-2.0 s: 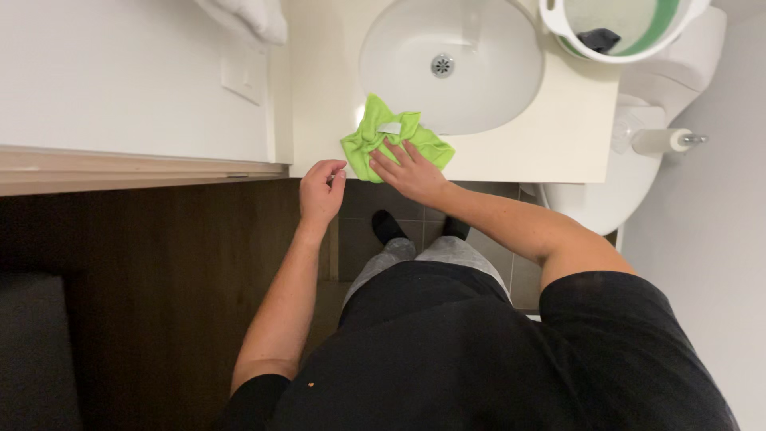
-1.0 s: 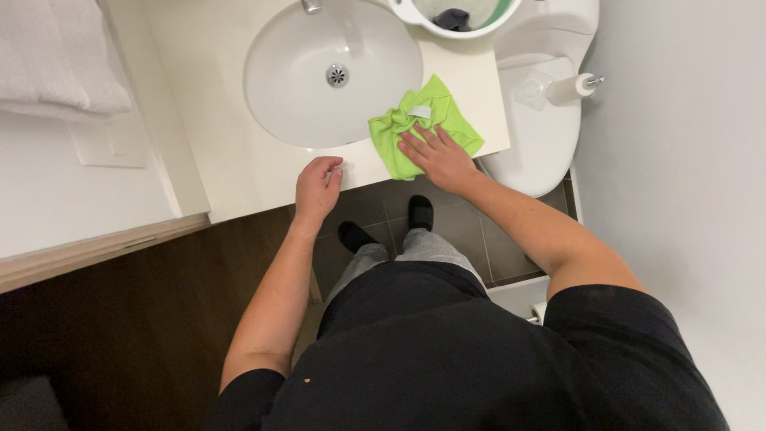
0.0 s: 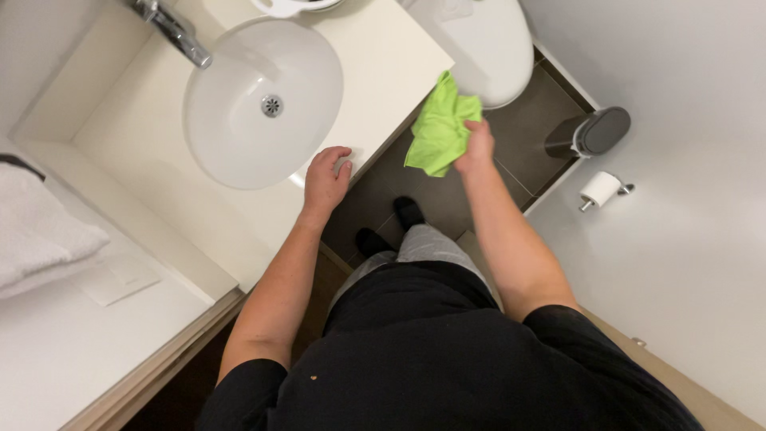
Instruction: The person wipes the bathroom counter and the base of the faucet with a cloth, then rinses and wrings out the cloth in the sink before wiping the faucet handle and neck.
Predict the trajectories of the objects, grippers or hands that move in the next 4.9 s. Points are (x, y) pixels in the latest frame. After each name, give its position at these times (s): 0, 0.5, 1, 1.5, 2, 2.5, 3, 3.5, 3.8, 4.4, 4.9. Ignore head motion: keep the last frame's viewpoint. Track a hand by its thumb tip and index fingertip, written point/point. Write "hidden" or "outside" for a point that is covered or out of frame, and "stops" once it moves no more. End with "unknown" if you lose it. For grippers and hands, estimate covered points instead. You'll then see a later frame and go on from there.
lime green cloth: (443, 126) (427, 137) (406, 147) (382, 170) (327, 207) (268, 232) (234, 218) (228, 228) (238, 237) (261, 211) (251, 208)
left hand: (348, 163)/(348, 151) (352, 183)/(352, 172) (343, 190)/(341, 181) (315, 206)/(313, 197) (262, 239)/(257, 229) (221, 258)/(215, 249) (202, 253)/(195, 246) (215, 244)/(198, 240) (248, 243)/(232, 246) (222, 226)/(213, 211) (280, 223)/(251, 192)
right hand: (466, 122)/(465, 110) (449, 116)/(430, 109) (413, 127)/(409, 123) (389, 149)/(384, 148) (333, 185)/(329, 184) (270, 210)/(266, 209) (229, 199)/(221, 202) (227, 208)/(220, 206) (239, 217)/(229, 224) (268, 167)/(241, 187) (305, 184)/(300, 160)

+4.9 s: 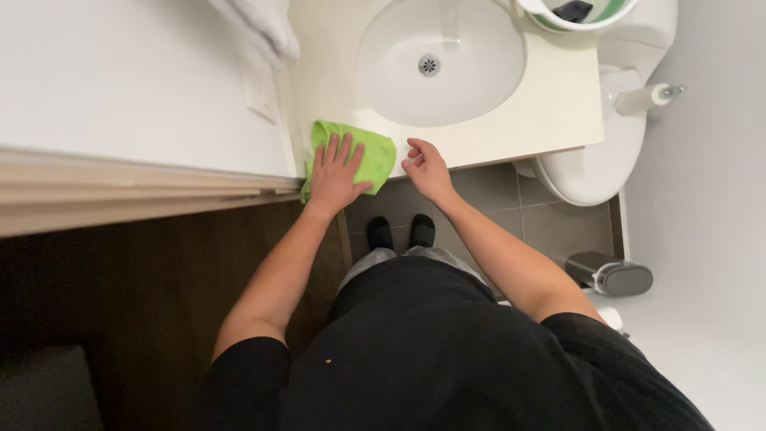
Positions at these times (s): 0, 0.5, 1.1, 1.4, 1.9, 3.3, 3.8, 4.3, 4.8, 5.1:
lime green cloth: (352, 159) (415, 174) (525, 110) (551, 84) (577, 93) (426, 113) (379, 112) (395, 109) (471, 105) (507, 74)
white and green plastic basin: (577, 7) (577, 7) (577, 7) (577, 7) outside outside stops
left hand: (368, 187)/(360, 145) (431, 197)/(434, 162) (544, 137)/(557, 98) (571, 106)/(584, 64) (590, 137)/(615, 108) (457, 133)/(456, 107) (413, 134)/(411, 119) (421, 132)/(426, 111) (494, 138)/(510, 106) (539, 107)/(554, 74)
right hand: (407, 164)/(413, 141) (472, 174)/(472, 165) (565, 140)/(565, 133) (602, 94)/(605, 84) outside (561, 68)/(579, 44) (510, 76)/(515, 61) (500, 82)/(511, 61) (530, 87)/(538, 73) (561, 94)/(571, 77)

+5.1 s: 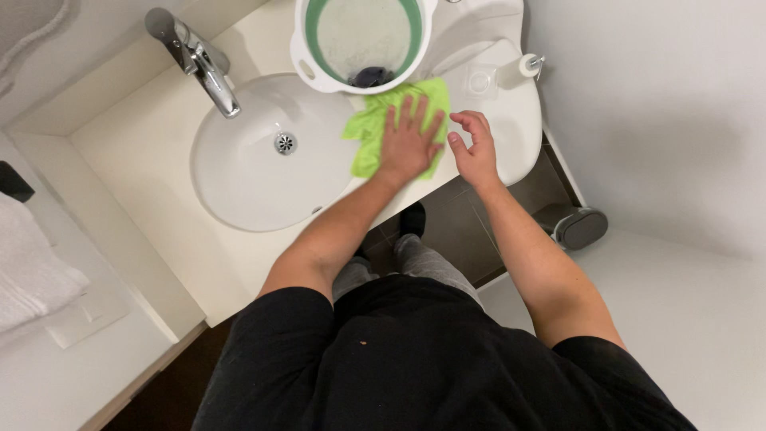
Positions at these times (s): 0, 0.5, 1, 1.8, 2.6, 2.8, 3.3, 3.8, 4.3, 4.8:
lime green cloth: (397, 128) (420, 129) (401, 142) (388, 125) (386, 77) (378, 86) (373, 83) (382, 81) (381, 64) outside
white and green plastic basin: (364, 35) (364, 35) (383, 21) (438, 33) (510, 66) (509, 68) (504, 59) (507, 32) (499, 22) (496, 21)
left hand: (440, 146)/(440, 112) (464, 153)/(466, 119) (434, 168)/(438, 134) (422, 136)/(425, 105) (430, 108)/(431, 73) (412, 121)/(418, 85) (404, 119)/(411, 79) (416, 121)/(424, 83) (425, 102)/(424, 67) outside
right hand: (451, 134)/(453, 117) (461, 90)/(466, 68) (422, 40)/(423, 27) (481, 66)/(481, 45) (542, 112)/(546, 89) (541, 114)/(546, 92) (534, 103)/(539, 81) (540, 79)/(549, 53) (537, 63)/(540, 41) (537, 60)/(537, 38)

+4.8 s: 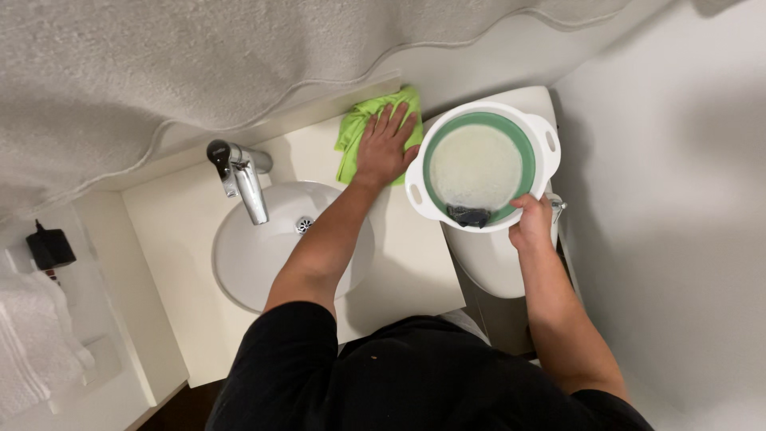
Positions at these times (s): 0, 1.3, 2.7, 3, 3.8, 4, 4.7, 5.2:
lime green cloth: (377, 132) (316, 175) (382, 178) (391, 122) (354, 107) (356, 97) (338, 114) (315, 125)
white and green plastic basin: (481, 165) (427, 180) (395, 186) stops
left hand: (417, 147)/(413, 114) (342, 182)/(325, 160) (365, 182)/(353, 171) (338, 179)/(324, 158) (304, 197)/(299, 183) (275, 208)/(265, 196) (252, 193)/(247, 173) (253, 188)/(246, 169)
right hand: (516, 203)/(517, 183) (466, 196)/(465, 175) (389, 153)/(363, 155) (415, 103)/(394, 98) (371, 79)/(369, 71) (362, 87)/(370, 82) (349, 102)/(360, 101) (323, 108)/(343, 108)

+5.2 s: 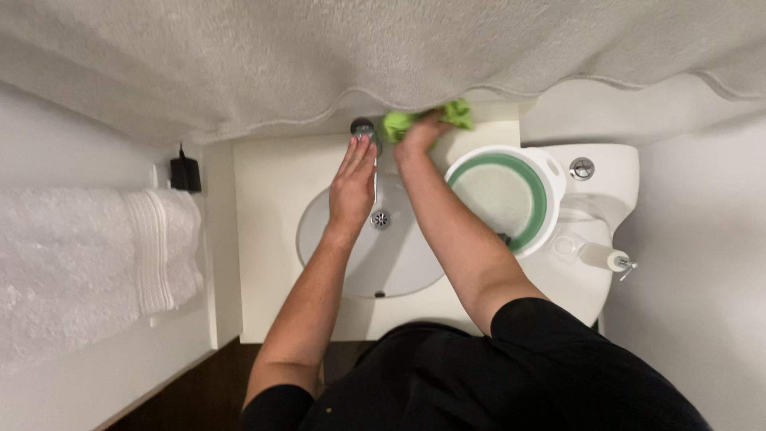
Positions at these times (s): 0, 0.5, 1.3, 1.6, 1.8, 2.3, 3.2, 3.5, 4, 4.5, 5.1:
lime green cloth: (426, 120) (436, 125) (460, 116) (399, 125) (435, 121) (402, 120) (449, 120) (437, 122) (431, 124) (445, 123) (465, 119)
left hand: (373, 164)/(374, 145) (370, 167)/(372, 147) (370, 167)/(366, 141) (372, 168)/(356, 140) (373, 173)/(359, 148) (422, 123)/(398, 118) (436, 105)/(429, 104) (425, 103)/(421, 103) (417, 104)/(422, 101) (418, 105)/(431, 92) (452, 98)/(460, 84)
right hand: (443, 106)/(456, 111) (462, 113)/(465, 111) (489, 103)/(500, 105) (408, 106)/(406, 97) (451, 102)/(448, 92) (431, 125)/(426, 120) (494, 142)/(502, 102) (492, 140)/(502, 101) (500, 139)/(502, 103) (526, 125)/(524, 104) (530, 116)/(525, 104)

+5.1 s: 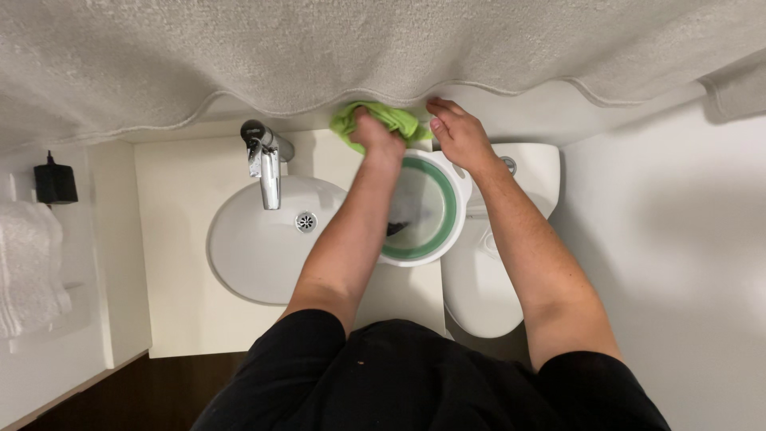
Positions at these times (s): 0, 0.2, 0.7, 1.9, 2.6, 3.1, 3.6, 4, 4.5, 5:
lime green cloth: (381, 123) (400, 120) (387, 122) (393, 124) (326, 152) (273, 212) (256, 154) (257, 155) (260, 149) (268, 141)
left hand: (365, 102)/(373, 88) (393, 99)/(408, 90) (364, 103)/(369, 98) (377, 101)/(376, 96) (322, 156)/(311, 139) (231, 229)/(253, 200) (235, 190)/(231, 180) (254, 204)/(253, 192) (287, 198)/(285, 183) (284, 198)/(280, 180)
right hand: (433, 120)/(429, 107) (431, 118)/(425, 107) (428, 122)/(426, 107) (427, 129)/(426, 110) (383, 149)/(377, 128) (298, 204)/(292, 180) (242, 170)/(268, 124) (250, 149)/(252, 109) (251, 153)/(247, 107) (257, 142)/(256, 121)

